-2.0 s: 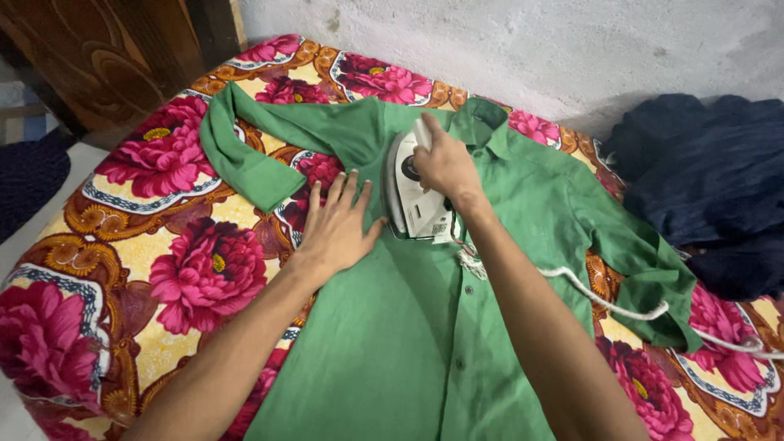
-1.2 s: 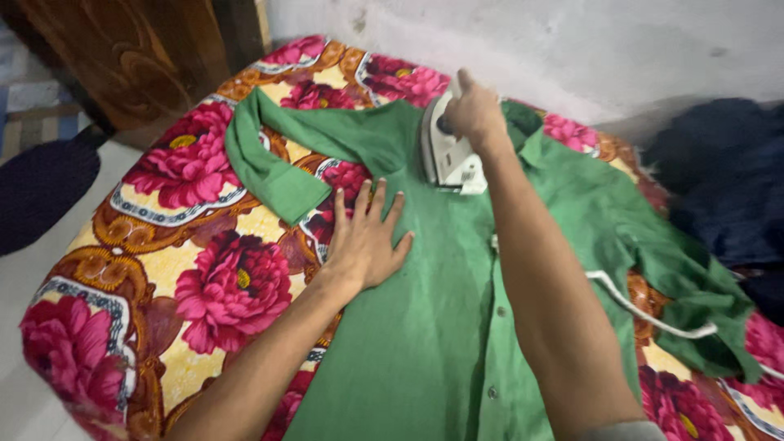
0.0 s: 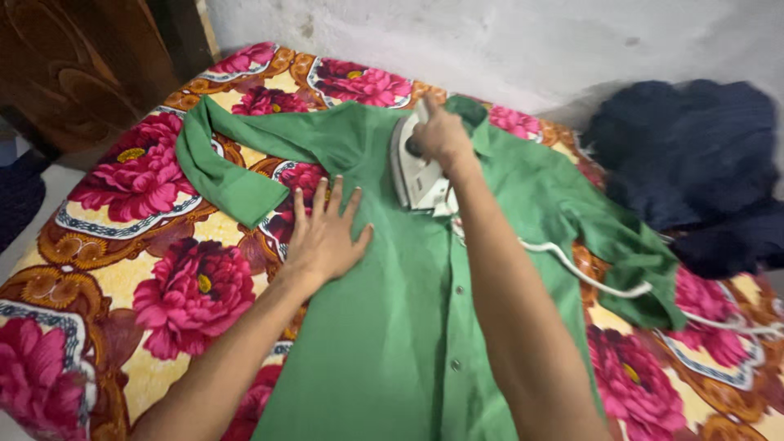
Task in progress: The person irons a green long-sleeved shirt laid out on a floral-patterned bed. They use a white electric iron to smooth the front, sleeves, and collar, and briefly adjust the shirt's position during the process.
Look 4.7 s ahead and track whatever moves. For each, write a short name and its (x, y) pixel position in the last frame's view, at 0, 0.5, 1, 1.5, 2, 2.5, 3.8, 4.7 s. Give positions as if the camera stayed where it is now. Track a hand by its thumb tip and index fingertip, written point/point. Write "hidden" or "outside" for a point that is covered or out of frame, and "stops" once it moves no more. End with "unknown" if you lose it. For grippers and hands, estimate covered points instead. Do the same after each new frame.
white electric iron: (420, 163) (417, 231) (407, 169) (417, 223) (402, 210) (420, 248) (412, 282) (370, 395)
left hand: (369, 228)/(355, 186) (377, 277)/(364, 229) (377, 272)/(358, 225) (378, 278)/(359, 228) (374, 275)/(349, 222) (379, 287)/(351, 230) outside/(381, 388) outside/(313, 437)
right hand: (422, 125)/(431, 89) (415, 196)/(418, 151) (414, 132)/(421, 97) (414, 193)/(412, 147) (398, 184)/(389, 135) (411, 239)/(383, 180) (420, 274)/(398, 247) (384, 389)/(354, 350)

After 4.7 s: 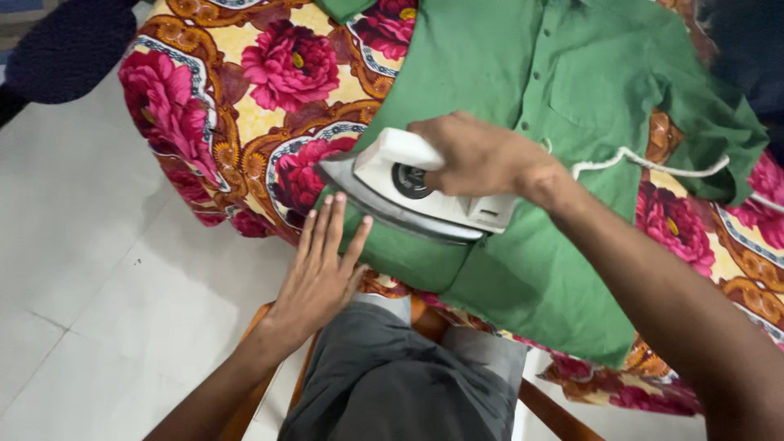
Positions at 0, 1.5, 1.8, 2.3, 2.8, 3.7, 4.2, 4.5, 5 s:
white electric iron: (419, 186) (483, 3) (501, 27) (516, 9) (490, 75) (484, 38) (478, 4) (483, 20) (509, 26)
left hand: (367, 266)/(364, 213) (431, 74)/(423, 29) (431, 78)/(416, 30) (430, 68)/(413, 21) (434, 68)/(426, 20) (430, 72)/(425, 27) (431, 71)/(421, 28) (429, 68)/(419, 24) (426, 67)/(419, 27)
right hand: (433, 180)/(410, 147) outside outside outside (506, 37)/outside (493, 2)/outside outside outside outside

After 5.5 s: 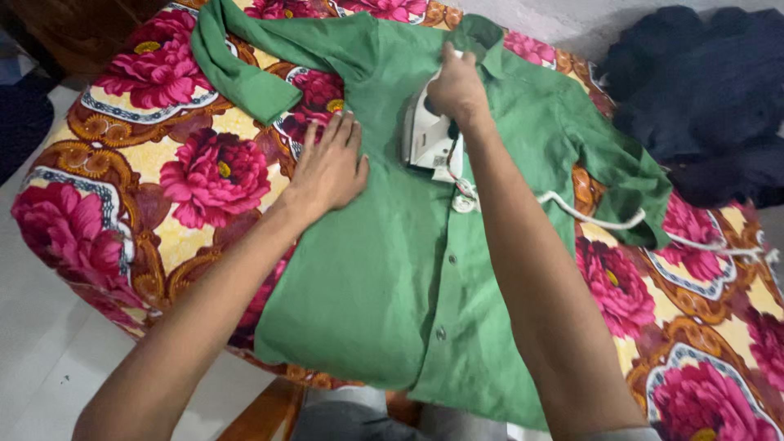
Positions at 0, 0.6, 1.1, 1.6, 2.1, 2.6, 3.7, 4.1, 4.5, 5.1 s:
white electric iron: (432, 123) (417, 138) (400, 157) (383, 127) (384, 142) (425, 149) (381, 193) (385, 202) (419, 196) (389, 284)
left hand: (362, 159)/(352, 122) (345, 166)/(342, 129) (344, 164)/(342, 127) (338, 168)/(338, 131) (333, 165)/(340, 128) (333, 162)/(339, 126) (331, 317)/(315, 257) (330, 319)/(310, 259) (329, 317)/(308, 257) (313, 331)/(298, 277)
right hand: (440, 82)/(448, 41) (423, 99)/(434, 49) (409, 117)/(416, 67) (388, 82)/(403, 39) (385, 97)/(401, 49) (429, 102)/(445, 58) (387, 142)/(402, 97) (394, 161)/(405, 114) (442, 154)/(454, 107) (396, 263)/(416, 192)

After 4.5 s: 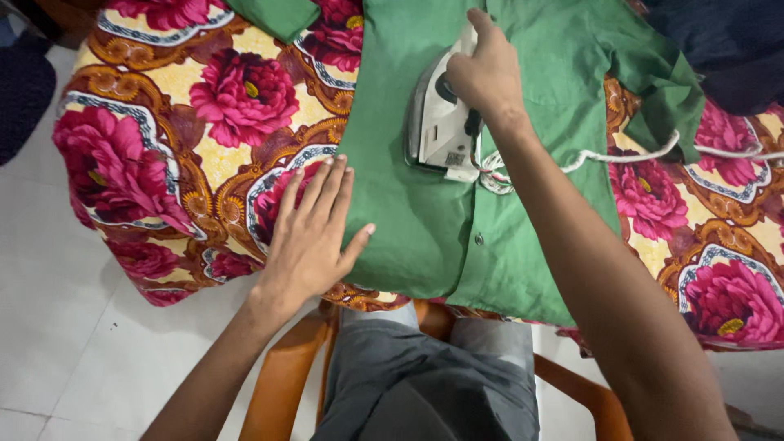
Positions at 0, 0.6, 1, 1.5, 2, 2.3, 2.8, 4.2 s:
white electric iron: (445, 113) (427, 189) (430, 142) (425, 163) (371, 162) (390, 147) (446, 64) outside
left hand: (370, 226)/(344, 168) (354, 244)/(334, 193) (428, 311)/(444, 273) (410, 322)/(431, 287) (347, 248)/(307, 189) (332, 234)/(310, 194) (418, 69)/(407, 20) (405, 62)/(393, 20)
right hand: (467, 60)/(478, 7) (434, 165)/(448, 91) (438, 95)/(449, 26) (434, 130)/(446, 62) (369, 129)/(379, 59) (391, 111)/(404, 41) (458, 23)/outside outside

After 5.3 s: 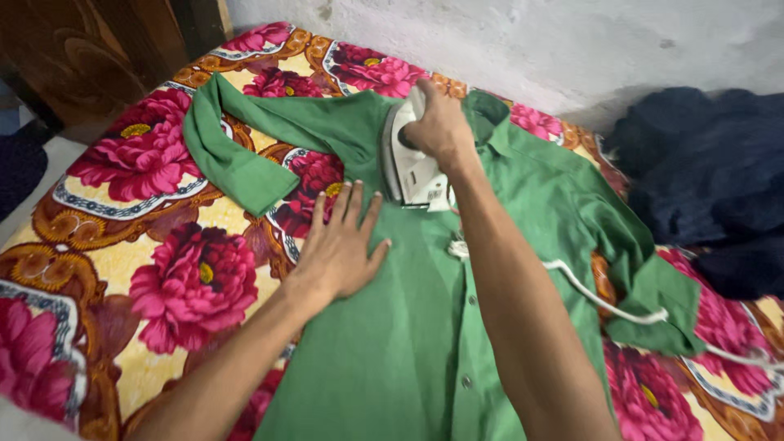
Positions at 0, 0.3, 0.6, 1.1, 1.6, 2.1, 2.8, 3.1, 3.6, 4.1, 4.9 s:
white electric iron: (415, 153) (414, 116) (424, 137) (436, 164) (437, 123) (434, 177) (435, 139) (431, 170) (428, 159) (424, 145) (423, 149)
right hand: (414, 130)/(423, 78) (415, 83)/(421, 44) (419, 109)/(430, 58) (433, 143)/(450, 91) (435, 95)/(448, 56) (431, 156)/(445, 104) (431, 117)/(440, 69) (429, 151)/(444, 97) (426, 137)/(439, 89) (421, 123)/(434, 72) (421, 130)/(431, 79)

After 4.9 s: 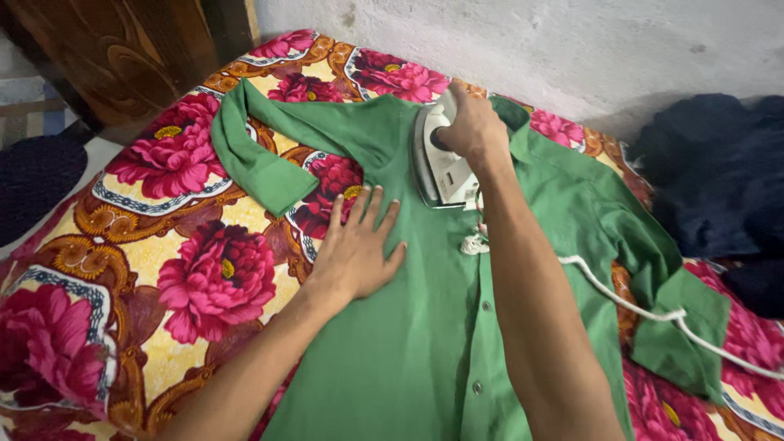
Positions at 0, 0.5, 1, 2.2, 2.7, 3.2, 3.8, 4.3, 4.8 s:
white electric iron: (446, 153) (434, 114) (449, 156) (431, 223) (417, 287) (412, 353) (479, 359) outside outside
left hand: (402, 245)/(393, 198) (402, 239)/(391, 192) (397, 243)/(387, 195) outside/(371, 380) outside/(363, 416) outside outside outside (736, 376)/(755, 321)
right hand: (444, 135)/(455, 83) (437, 87)/(440, 46) (448, 141)/(455, 88) (447, 206)/(441, 184) (439, 272)/(423, 250) (437, 341)/(413, 306) (525, 354)/(526, 311) outside outside

